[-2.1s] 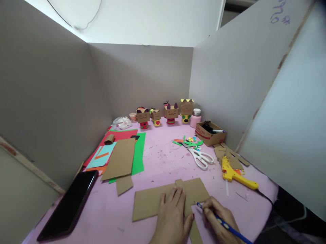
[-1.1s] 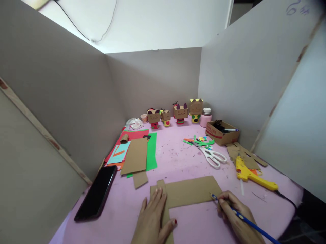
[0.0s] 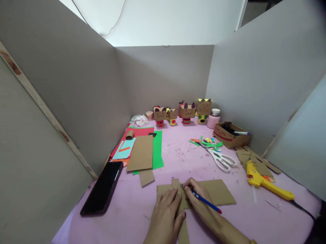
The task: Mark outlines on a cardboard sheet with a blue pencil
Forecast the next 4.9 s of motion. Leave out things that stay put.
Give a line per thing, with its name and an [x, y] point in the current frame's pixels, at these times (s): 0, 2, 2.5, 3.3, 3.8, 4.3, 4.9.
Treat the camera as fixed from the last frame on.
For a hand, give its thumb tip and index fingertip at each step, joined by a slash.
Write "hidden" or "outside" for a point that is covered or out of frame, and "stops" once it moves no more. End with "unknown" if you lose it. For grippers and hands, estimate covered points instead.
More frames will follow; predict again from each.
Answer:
blue pencil: [202, 199] hidden hidden [207, 152] stops
wide rectangular cardboard sheet: [198, 193] [198, 193] [198, 193] [199, 188] [191, 164] [192, 147] [192, 148]
narrow cardboard strip: [181, 213] [170, 204] [161, 181] [185, 141] stops
left hand: [181, 214]/[182, 196] [166, 212]/[166, 187] [172, 156]/[164, 142] [188, 210]/[184, 189] [172, 160]/[170, 152] [161, 147]/[159, 146] [170, 156]/[168, 151]

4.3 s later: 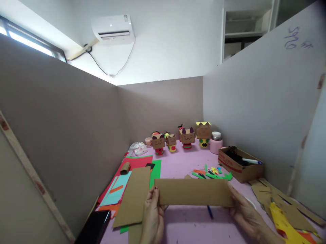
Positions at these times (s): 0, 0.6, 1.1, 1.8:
wide rectangular cardboard sheet: [194, 192] [193, 193] [195, 195] outside
narrow cardboard strip: [187, 177] [187, 177] [187, 177] [172, 198]
left hand: [158, 188]/[156, 186] [170, 201]/[168, 192] [170, 200]/[168, 197] [161, 196]/[161, 195]

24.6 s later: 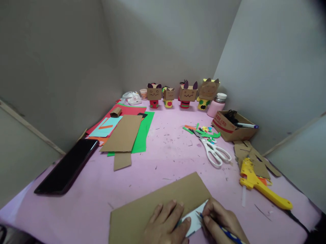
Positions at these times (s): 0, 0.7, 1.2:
blue pencil: [222, 228] [215, 230] [217, 232]

